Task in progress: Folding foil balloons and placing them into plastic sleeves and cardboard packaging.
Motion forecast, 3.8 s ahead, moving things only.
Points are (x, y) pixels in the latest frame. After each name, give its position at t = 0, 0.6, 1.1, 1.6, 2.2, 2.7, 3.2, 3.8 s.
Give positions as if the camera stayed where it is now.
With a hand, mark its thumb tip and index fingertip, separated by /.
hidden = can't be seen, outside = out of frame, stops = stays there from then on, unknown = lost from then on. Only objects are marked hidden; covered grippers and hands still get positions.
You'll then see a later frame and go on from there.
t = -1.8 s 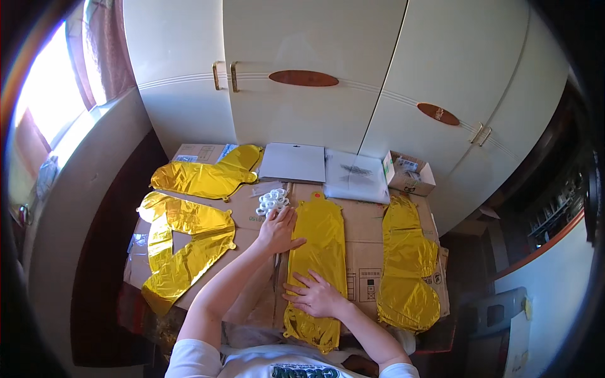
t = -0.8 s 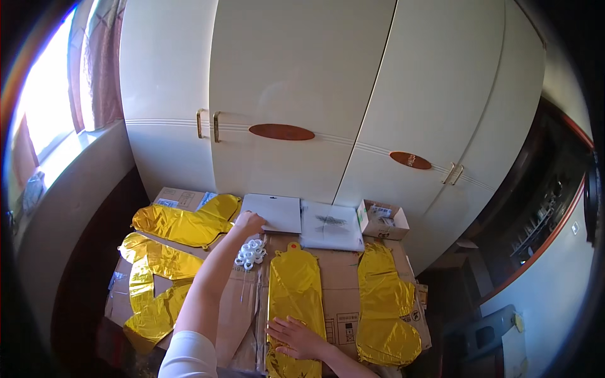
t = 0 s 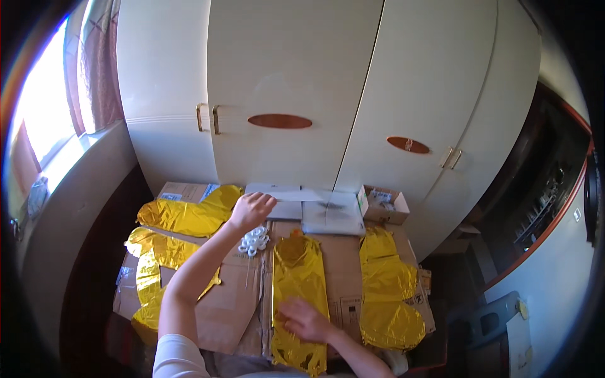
long gold foil balloon: (301, 291) (301, 291) (301, 291) (301, 291) (301, 291) (301, 314) (301, 271) (299, 275)
grey cardboard backing card: (295, 196) (299, 273) stops
left hand: (270, 207)/(271, 204) (280, 299)/(286, 289) (287, 297)/(296, 285) (287, 299)/(298, 287) unknown
right hand: (286, 324)/(281, 305) (325, 286)/(330, 269) (325, 289)/(327, 274) (326, 292)/(327, 279) (324, 357)/(303, 347) (316, 336)/(310, 332) (312, 264)/(310, 262) (314, 297)/(328, 275)

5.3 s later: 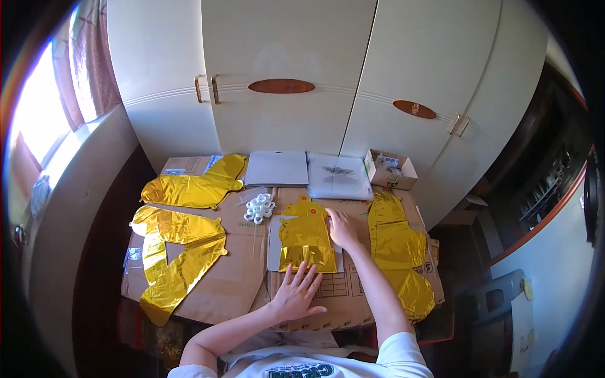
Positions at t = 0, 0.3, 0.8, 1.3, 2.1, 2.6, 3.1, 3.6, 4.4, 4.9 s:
grey cardboard backing card: (304, 243) (304, 243) (304, 243) (304, 243) (304, 243) (306, 239) (365, 189) (387, 240) (381, 238) (381, 238)
right hand: (331, 221)/(328, 209) (331, 221)/(328, 212) (332, 222)/(329, 215) (331, 222)/(329, 215) (331, 220)/(329, 213) (332, 222)/(331, 213) (399, 188)/(401, 183) (414, 237)/(419, 228) (342, 252)/(331, 247) (341, 250)/(330, 248)

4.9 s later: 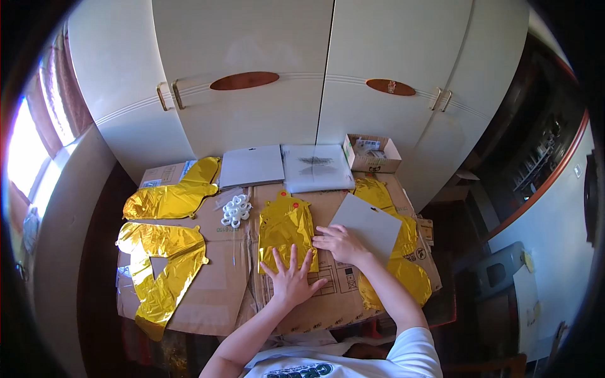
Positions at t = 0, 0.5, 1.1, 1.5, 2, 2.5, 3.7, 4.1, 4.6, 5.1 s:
right hand: (326, 245)/(314, 243) (327, 244)/(316, 242) (323, 239)/(315, 235) (320, 232)/(315, 226) (323, 228)/(318, 221) (330, 265)/(319, 263) (326, 264)/(314, 263) (324, 261)/(314, 258) stops

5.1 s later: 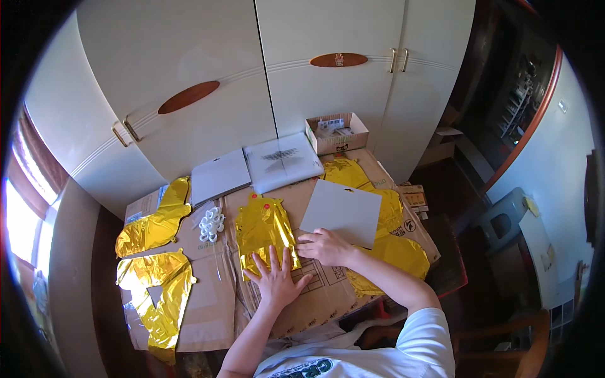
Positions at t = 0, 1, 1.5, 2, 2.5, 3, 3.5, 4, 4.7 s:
long gold foil balloon: (266, 232) (266, 232) (266, 232) (266, 232) (266, 232) (265, 234) (267, 233) (277, 270) (281, 270)
right hand: (308, 254)/(298, 252) (296, 233)/(289, 229) (296, 218)/(286, 215) (302, 233)/(293, 225) (299, 263)/(295, 259) (299, 260)/(292, 253) (300, 261)/(293, 251) (316, 300)/(309, 291) (280, 297)/(265, 288)

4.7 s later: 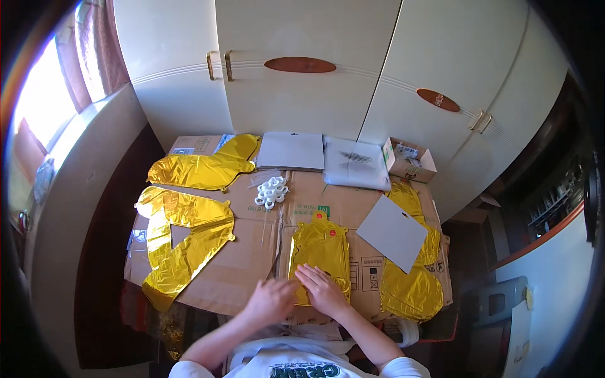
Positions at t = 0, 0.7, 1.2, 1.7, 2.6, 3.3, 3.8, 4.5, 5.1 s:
long gold foil balloon: (320, 261) (319, 260) (318, 260) (318, 259) (326, 250) stops
left hand: (295, 302)/(294, 286) (289, 245)/(294, 241) (291, 250)/(285, 248) (290, 251)/(283, 245) (288, 304)/(292, 289) (281, 261)/(286, 245) (288, 249)/(289, 225) (317, 326)/(322, 299) (317, 325)/(316, 293)
right hand: (308, 285)/(298, 272) (307, 285)/(297, 274) (305, 286)/(295, 275) (302, 288)/(293, 277) (305, 288)/(295, 279) (304, 290)/(295, 282) (305, 289)/(295, 280) (374, 249)/(381, 230) (389, 239)/(388, 232)

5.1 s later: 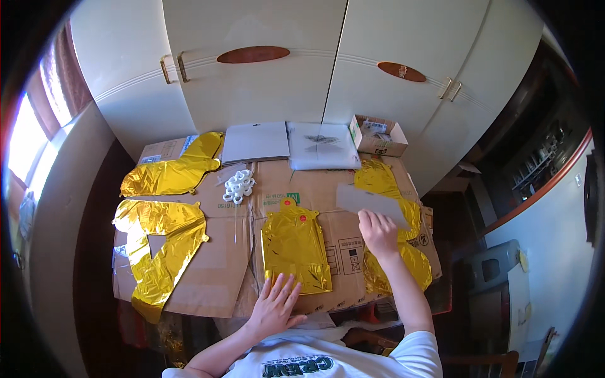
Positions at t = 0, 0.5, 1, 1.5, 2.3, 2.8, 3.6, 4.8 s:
long gold foil balloon: (295, 249) (295, 249) (295, 249) (295, 249) (295, 249) (270, 226) (262, 255) (298, 247)
grey cardboard backing card: (372, 207) (301, 297) (298, 302) (298, 282) (299, 270) stops
left hand: (304, 315)/(297, 283) (267, 307)/(250, 272) (271, 307)/(261, 282) (272, 288)/(261, 268) (302, 285)/(298, 258) unknown
right hand: (364, 218)/(362, 211) (300, 347)/(289, 341) (311, 313)/(307, 297) (309, 292)/(306, 275) (298, 217)/(307, 195) (294, 223)/(297, 210) (308, 245)/(301, 239) (306, 262)/(304, 259)

